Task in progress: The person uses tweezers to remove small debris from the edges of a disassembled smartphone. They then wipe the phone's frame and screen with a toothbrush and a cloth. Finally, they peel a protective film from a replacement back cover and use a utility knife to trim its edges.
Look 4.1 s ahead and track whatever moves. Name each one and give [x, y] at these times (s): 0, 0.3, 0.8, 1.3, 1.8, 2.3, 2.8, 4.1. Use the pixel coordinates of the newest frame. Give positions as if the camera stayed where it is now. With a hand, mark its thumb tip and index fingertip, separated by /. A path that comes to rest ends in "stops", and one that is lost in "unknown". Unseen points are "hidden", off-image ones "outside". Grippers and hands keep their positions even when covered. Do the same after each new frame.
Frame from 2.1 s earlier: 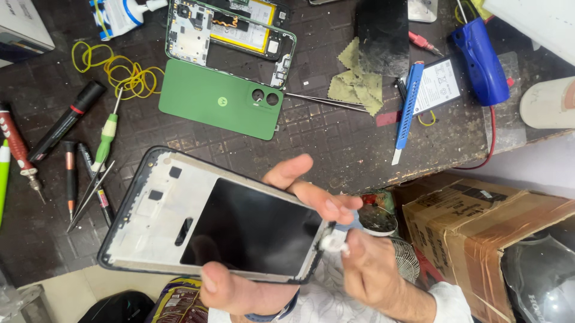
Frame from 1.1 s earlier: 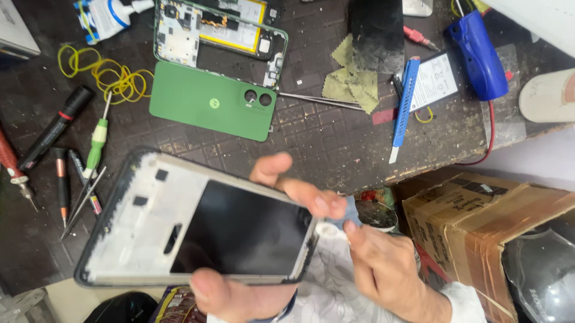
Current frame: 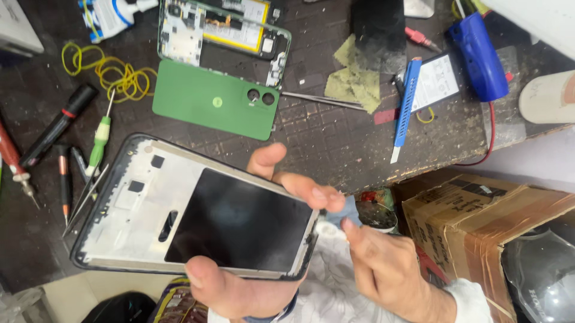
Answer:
silver phone frame with black patch: [193, 212] [188, 214] [192, 218] [178, 232] [173, 272] [184, 284] [185, 243] [216, 217]
orange and white toothbrush: [345, 234] [338, 244] [345, 242] [346, 243] [434, 280] [386, 277] [365, 262] [350, 260]
left hand: [184, 273]/[277, 155] [188, 278]/[281, 158] [188, 266]/[287, 153] [160, 287]/[281, 158] [175, 292]/[289, 190] [207, 275]/[305, 189] [156, 290]/[292, 171] [210, 250]/[295, 156]
right hand: [357, 256]/[343, 232] [357, 257]/[344, 233] [358, 260]/[343, 236] [364, 262]/[354, 236] [442, 277]/[418, 264] [379, 272]/[387, 257] [363, 264]/[359, 270] [348, 262]/[361, 262]

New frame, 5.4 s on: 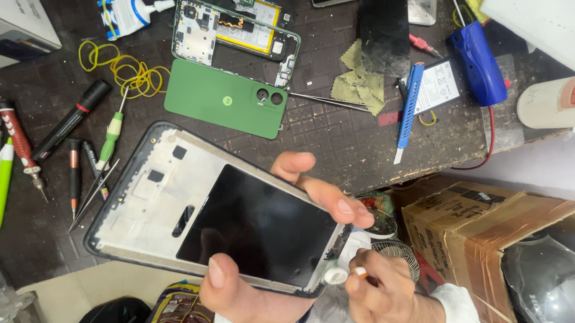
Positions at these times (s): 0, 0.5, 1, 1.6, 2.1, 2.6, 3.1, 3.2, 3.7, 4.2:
silver phone frame with black patch: [217, 212] [207, 225] [220, 213] [221, 202] [225, 208] [215, 226] [245, 210] [254, 206] [278, 209] [286, 188]
orange and white toothbrush: [359, 275] [360, 271] [387, 268] [363, 245] [384, 245] [359, 208] [354, 143] [357, 136] stops
left hand: [207, 247]/[305, 157] [216, 258]/[309, 165] [221, 253]/[309, 170] [201, 228]/[284, 161] [203, 232]/[283, 160] [268, 218]/[246, 173] [296, 209]/[254, 166] [307, 205]/[264, 161] [324, 229]/[289, 168] [276, 219]/[231, 170]
right hand: [354, 275]/[354, 264] [358, 267]/[352, 266] [379, 266]/[393, 258] [368, 263]/[369, 242] [382, 255]/[395, 229] [340, 229]/[352, 186] [351, 155]/[355, 127] [346, 155]/[361, 118] [325, 229]/[310, 169] [327, 196]/[311, 150]

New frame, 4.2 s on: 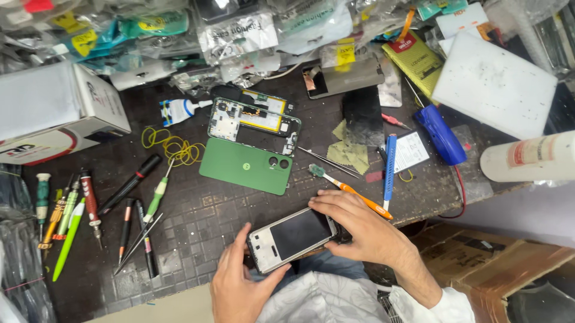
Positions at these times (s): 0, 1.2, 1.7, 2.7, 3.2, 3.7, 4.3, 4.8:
silver phone frame with black patch: [293, 238] [292, 225] stops
phone display panel with grey back: [343, 76] [344, 74] [351, 68] [341, 290] [355, 302] [335, 283] [349, 305] [343, 299]
left hand: [284, 268]/[244, 222] [284, 258]/[248, 218] [286, 258]/[249, 218] [315, 284]/[318, 249] [336, 313]/[332, 295] outside [336, 304]/[326, 290] [335, 302]/[328, 275]
right hand: [330, 245]/[314, 203] [353, 78]/[393, 57] [365, 66]/[393, 47] [359, 266]/[356, 237] [368, 313]/[381, 292] [367, 297]/[385, 287] [365, 281]/[374, 257] [359, 276]/[359, 255]

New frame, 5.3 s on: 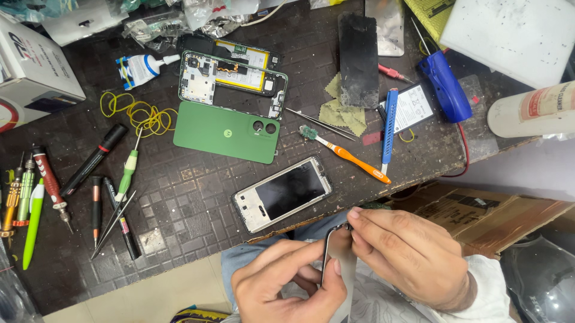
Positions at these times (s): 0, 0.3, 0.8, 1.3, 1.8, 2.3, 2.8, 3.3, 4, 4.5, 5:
phone display panel with grey back: [340, 269] [339, 269] [339, 271] [333, 285] [322, 284] [326, 279] [331, 276] [330, 287] [329, 291] [344, 296] [351, 304]
worn black film sheet: [358, 61] [358, 61] [358, 61] [358, 61] [358, 61] [360, 59] [440, 78] [401, 207] [417, 232] [426, 240] [447, 255]
left hand: [334, 265]/[325, 242] [335, 263]/[327, 239] [333, 261]/[324, 240] [318, 255]/[324, 227] [312, 255]/[310, 231] [311, 254]/[307, 231] [315, 249]/[311, 224] [315, 246]/[310, 223] [311, 250]/[308, 230] [323, 266]/[325, 251] [332, 277]/[336, 265]
right hand: [353, 233]/[359, 214] [351, 232]/[356, 212] [348, 231]/[354, 211] [336, 244]/[341, 224] [362, 203]/[362, 187] [355, 91]/[399, 61] [419, 134]/[421, 112] [380, 244]/[374, 231] [352, 251]/[355, 240] [362, 265]/[373, 263] [377, 278]/[391, 281]

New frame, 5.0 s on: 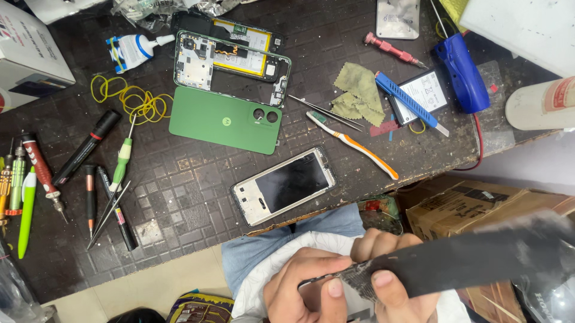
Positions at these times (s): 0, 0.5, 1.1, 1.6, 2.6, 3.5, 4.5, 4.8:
phone display panel with grey back: [352, 301] [359, 306] [359, 273] [353, 267] [359, 277] [357, 312] [332, 292] [346, 301]
worn black film sheet: [458, 258] [471, 264] [470, 270] [479, 266] [478, 267] [436, 232] [416, 272] [411, 283]
left hand: [333, 273]/[337, 260] [340, 290]/[345, 279] [354, 286]/[349, 278] [360, 283]/[356, 278] [347, 279]/[347, 270] [345, 291]/[340, 273] [334, 290]/[341, 246] [359, 301]/[354, 254]
right hand: [380, 274]/[394, 276] [383, 284]/[390, 281] [383, 294]/[382, 274] [391, 295]/[386, 280] [378, 286]/[377, 273] [380, 275]/[384, 261] [447, 296]/[426, 274] outside/[377, 311]

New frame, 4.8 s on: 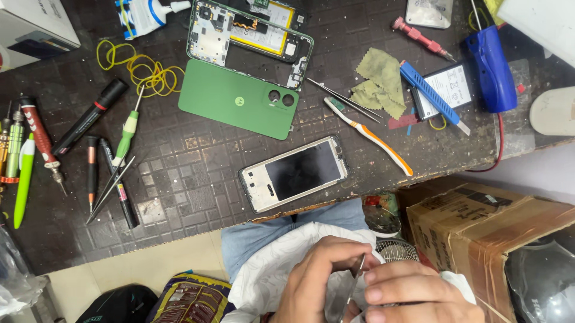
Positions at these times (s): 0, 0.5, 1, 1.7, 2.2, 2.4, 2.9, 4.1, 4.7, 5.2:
phone display panel with grey back: [349, 294] [361, 299] [354, 299] [358, 301] [324, 281] [322, 279] [338, 280] [348, 282] [348, 283] [350, 292]
worn black film sheet: [421, 281] [410, 297] [408, 308] [451, 269] [444, 71] [425, 90] stops
blue utility knife: [433, 97] [433, 97] [433, 97] [433, 97] [433, 97] [433, 97] [473, 101] [517, 247] [460, 236] [461, 255]
left hand: [362, 295]/[360, 249] [370, 302]/[362, 257] [373, 301]/[362, 254] [347, 292]/[358, 256] [312, 257]/[336, 231] [309, 257]/[335, 230] [324, 255]/[354, 237] [342, 259]/[360, 240] [342, 259]/[354, 241] [348, 276]/[339, 262]
right hand: outside/[380, 307] outside/[388, 305] outside/[374, 310] [392, 256]/[430, 238] [406, 143]/[436, 124] [423, 154]/[441, 133] [481, 131]/[481, 131] [427, 268]/[429, 247] [389, 249]/[394, 240] [394, 274]/[396, 258]

